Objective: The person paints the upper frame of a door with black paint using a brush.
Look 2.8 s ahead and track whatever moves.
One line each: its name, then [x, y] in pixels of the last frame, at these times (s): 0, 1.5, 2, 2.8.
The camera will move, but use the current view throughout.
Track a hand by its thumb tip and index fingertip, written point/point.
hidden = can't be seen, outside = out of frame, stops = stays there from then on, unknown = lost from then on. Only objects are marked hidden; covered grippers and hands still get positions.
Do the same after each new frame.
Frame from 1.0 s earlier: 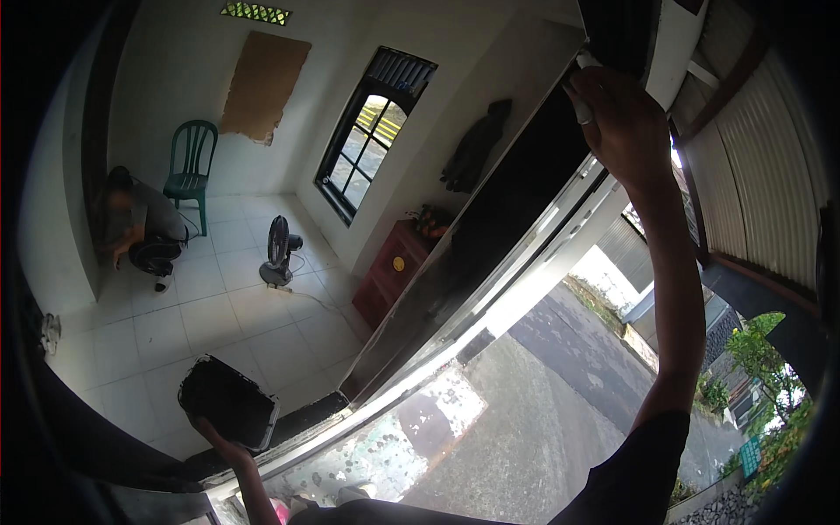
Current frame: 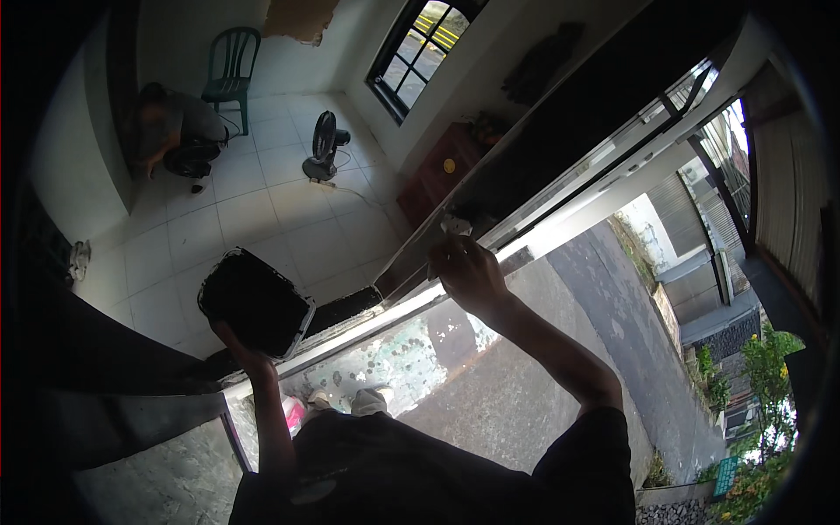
paintbrush: [455, 228] [460, 228] [461, 216] [572, 164]
right hand: [444, 257]/[441, 249] [439, 259]/[438, 255] [443, 248]/[438, 238] [594, 178]/[605, 182]

